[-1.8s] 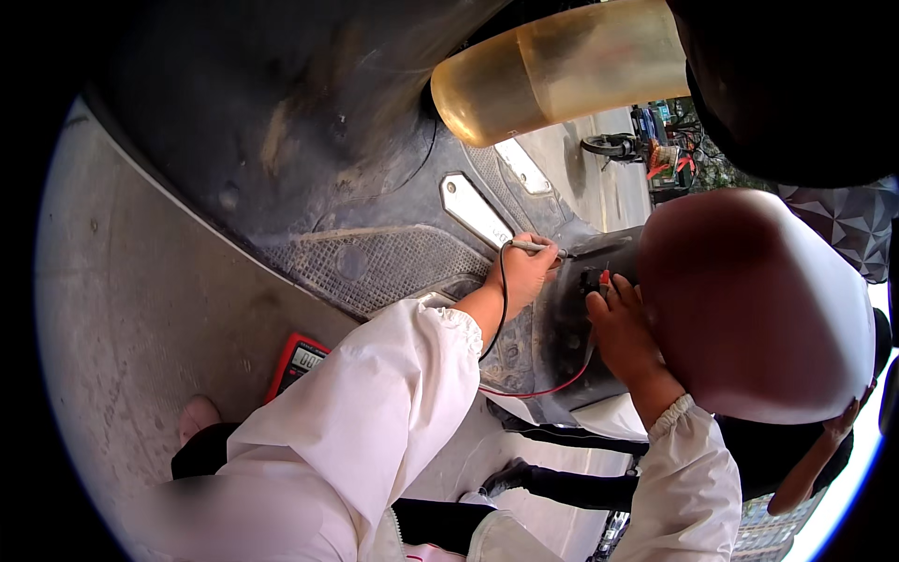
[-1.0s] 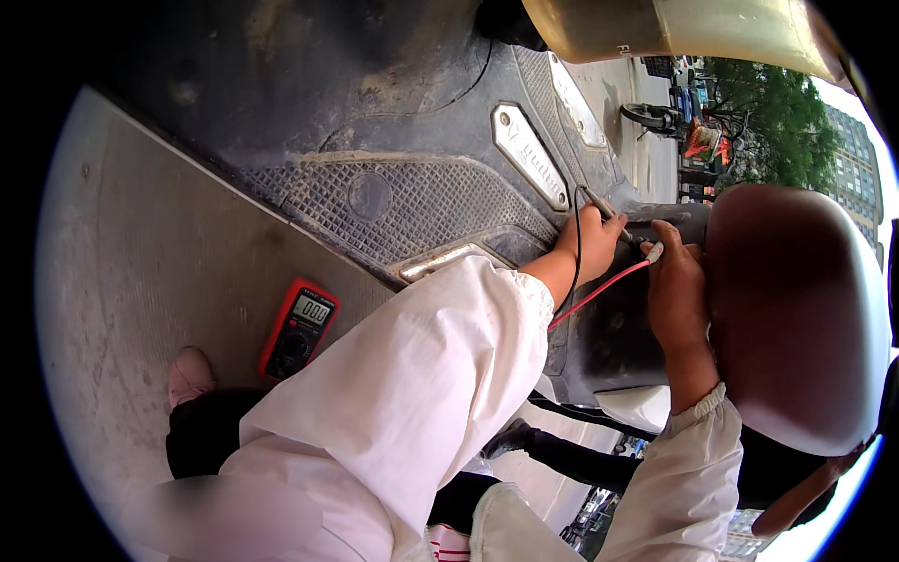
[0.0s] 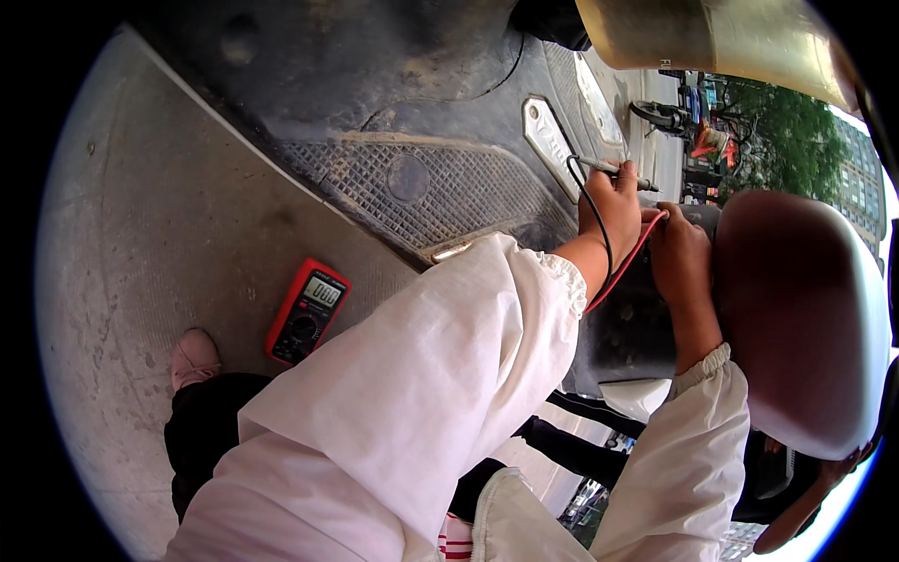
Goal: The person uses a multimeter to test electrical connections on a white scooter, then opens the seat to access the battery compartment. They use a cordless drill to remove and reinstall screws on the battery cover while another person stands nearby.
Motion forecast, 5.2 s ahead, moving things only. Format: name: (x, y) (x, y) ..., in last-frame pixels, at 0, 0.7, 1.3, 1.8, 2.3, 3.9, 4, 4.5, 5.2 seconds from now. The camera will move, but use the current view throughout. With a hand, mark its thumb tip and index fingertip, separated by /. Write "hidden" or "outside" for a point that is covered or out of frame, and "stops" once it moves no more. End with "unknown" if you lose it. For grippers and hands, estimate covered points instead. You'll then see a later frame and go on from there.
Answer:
multimeter probe with black lead: (615, 171) (613, 191) (617, 193) (622, 196) (625, 197) (613, 181) (613, 180) (616, 199) (619, 196)
multimeter probe with red lead: (663, 216) (692, 212) (694, 210) (698, 211) (696, 214) hidden hidden (692, 207) (688, 213)
left hand: (628, 160)/(629, 169) (634, 193)/(631, 198) (635, 204)/(626, 207) (640, 209)/(629, 210) (642, 210)/(635, 212) (631, 180)/(632, 190) (630, 186)/(630, 196) (635, 204)/(634, 217) (635, 207)/(636, 217)
right hand: (658, 219)/(663, 208) (664, 215)/(660, 232) (668, 217)/(667, 222) (670, 219)/(669, 226) (670, 223)/(671, 231) (663, 213)/(671, 212) (663, 212)/(671, 211) (669, 216)/(668, 218) (663, 223)/(662, 226)

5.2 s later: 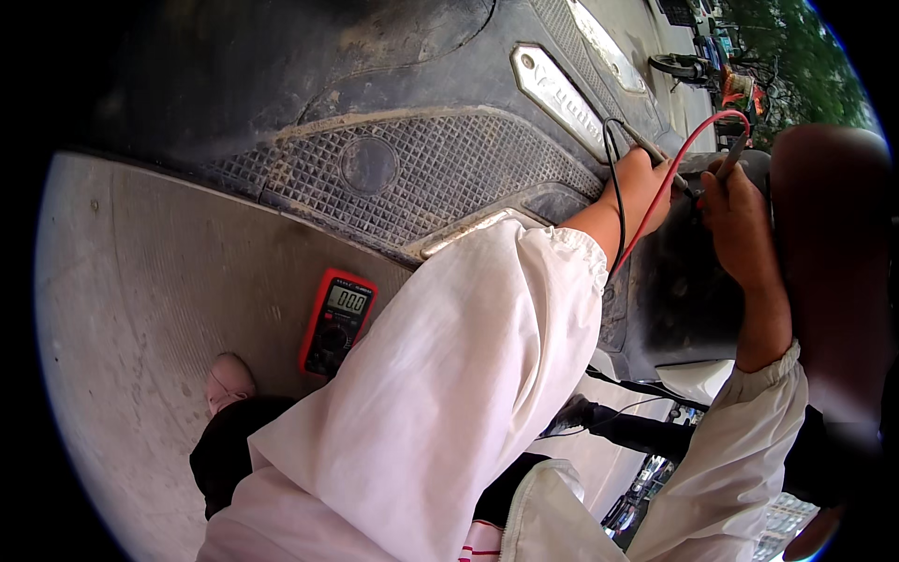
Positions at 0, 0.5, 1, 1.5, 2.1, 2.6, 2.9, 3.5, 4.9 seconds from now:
multimeter probe with red lead: (730, 160) (723, 170) (718, 176) (722, 171) (720, 172) hidden hidden hidden hidden
left hand: (671, 161)/(674, 172) (668, 161)/(670, 170) (673, 163)/(677, 177) (676, 166)/(670, 171) (674, 161)/(677, 178) (664, 150)/(671, 164) (660, 151)/(673, 163) (658, 139)/(668, 150) (665, 143)/(672, 154)
right hand: (705, 175)/(705, 179) (702, 188)/(702, 185) (699, 190)/(701, 183) (701, 188)/(703, 187) (699, 186)/(703, 184) (689, 176)/(695, 180) (700, 194)/(703, 186) (710, 220)/(711, 209) (710, 210)/(711, 195)

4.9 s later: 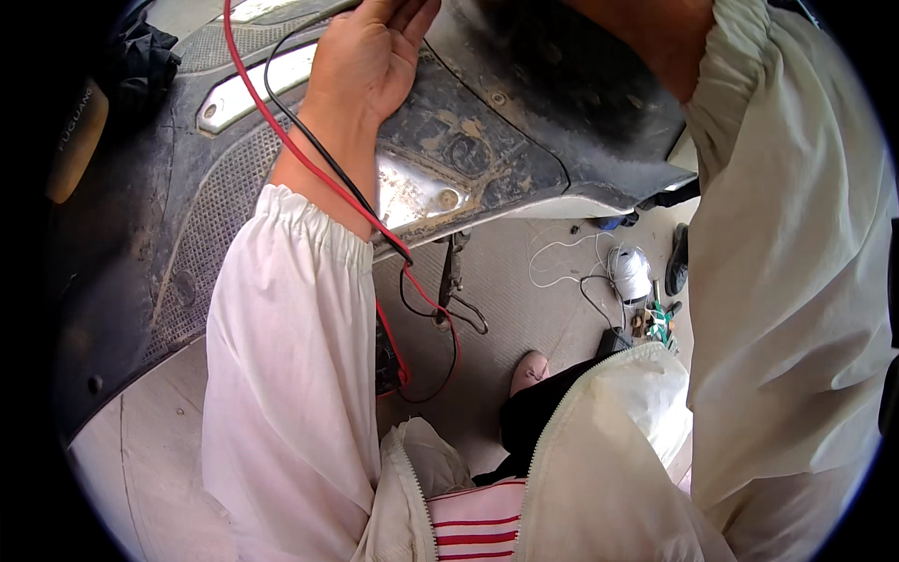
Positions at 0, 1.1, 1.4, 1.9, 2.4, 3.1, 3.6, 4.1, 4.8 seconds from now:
multimeter probe with black lead: hidden outside outside outside (507, 182) (543, 330) (539, 398) (521, 426) (523, 410)
multimeter probe with red lead: hidden outside outside outside (545, 167) (546, 344) (555, 404) (548, 430) (553, 412)
left hand: outside outside outside outside (489, 212)/(479, 161) (423, 253)/(452, 137) (317, 266)/(355, 130) (275, 258)/(324, 98) (251, 261)/(291, 93)
right hand: outside outside outside outside (487, 204)/(477, 73) (542, 340)/(536, 322) (540, 409)/(535, 397) (525, 435)/(523, 428) (527, 422)/(526, 414)

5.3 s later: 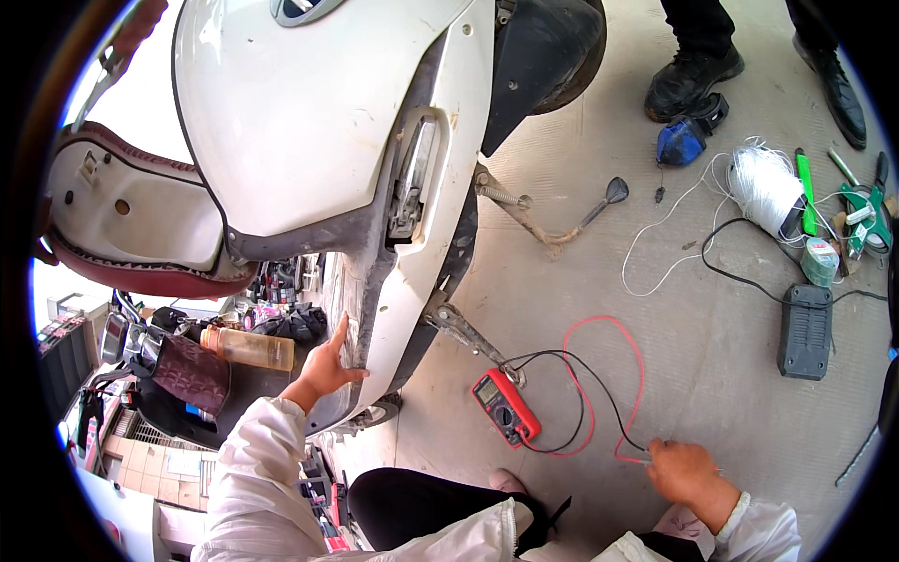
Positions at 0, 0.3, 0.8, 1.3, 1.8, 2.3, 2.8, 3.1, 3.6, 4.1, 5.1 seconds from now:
multimeter probe with black lead: (655, 454) (656, 458) (651, 464) (670, 454) (687, 445) (703, 435) (680, 424) (681, 424) (682, 425) (682, 425) hidden
multimeter probe with red lead: (650, 462) (642, 472) (642, 475) (661, 468) (679, 460) (695, 453) (658, 407) (661, 403) (661, 403) (661, 403) hidden
left hand: (364, 376)/(341, 312) (356, 377)/(345, 311) (352, 374)/(341, 308) (359, 377)/(345, 316) (366, 374)/(353, 314) (380, 379)/(354, 326) (381, 378)/(356, 329) (381, 379)/(360, 332) (384, 383)/(369, 341) (367, 408)/(368, 382) (108, 435)/(112, 429)
right hand: (650, 471)/(660, 457) (646, 478)/(656, 464) (644, 482)/(657, 468) (644, 477)/(646, 462) (663, 454)/(662, 445) (675, 469)/(680, 440) (651, 438)/(633, 416) (546, 449)/(527, 413) (549, 446)/(553, 421) outside unknown

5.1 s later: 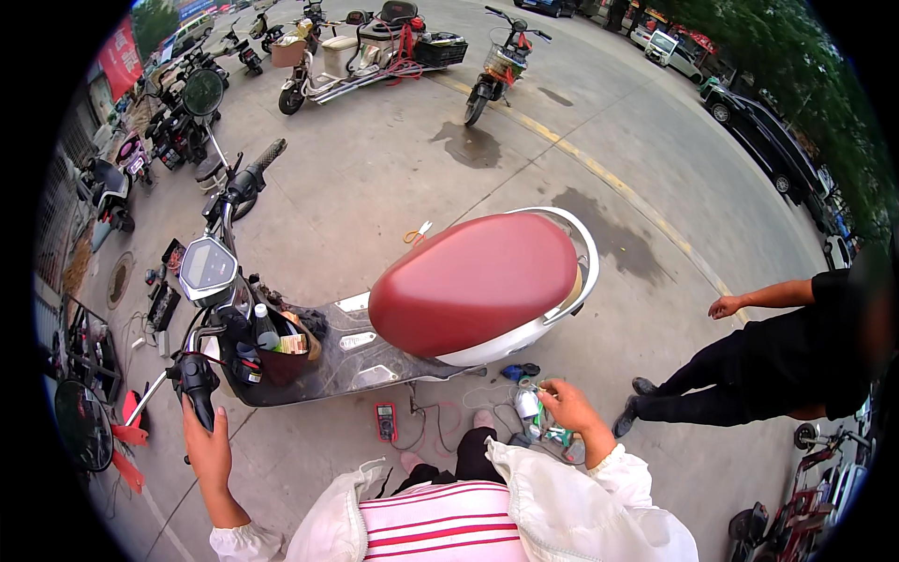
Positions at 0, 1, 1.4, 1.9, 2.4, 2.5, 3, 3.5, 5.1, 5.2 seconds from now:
dark red scooter seat: (475, 284) (478, 293) (375, 267) (288, 296) (281, 306) stops
left hand: (218, 413)/(187, 392) (218, 421)/(195, 435) (207, 430)/(182, 426) (203, 424)/(179, 421) (202, 431)/(177, 430) stops
right hand: (541, 393)/(545, 384) (578, 252)/(568, 261) (421, 258)/(427, 229) (284, 328)/(290, 297) (523, 332)/(523, 324) (546, 315)/(549, 303) (582, 290)/(604, 276) stops

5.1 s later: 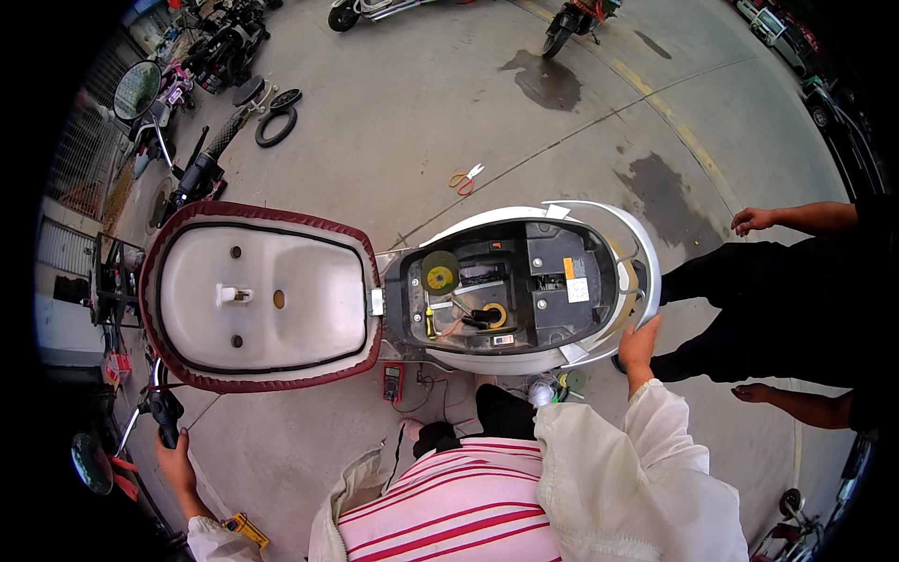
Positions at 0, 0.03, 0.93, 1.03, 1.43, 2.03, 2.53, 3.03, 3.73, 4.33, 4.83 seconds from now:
left hand: (181, 432)/(163, 426) (181, 433)/(163, 426) (181, 435)/(163, 427) (181, 435)/(163, 427) (183, 436)/(164, 428) (183, 437)/(164, 429) (182, 437)/(162, 429) (183, 436)/(163, 428) (184, 437)/(164, 429) (182, 447)/(161, 440) (176, 463)/(159, 458)
right hand: (630, 326)/(660, 313) (629, 326)/(660, 313) (627, 327)/(658, 314) (627, 327)/(658, 314) (630, 328)/(659, 314) (632, 326)/(661, 313) (633, 326)/(663, 312) (633, 326)/(662, 313) (633, 320)/(660, 302) (493, 316)/(492, 295) (489, 323)/(489, 310)

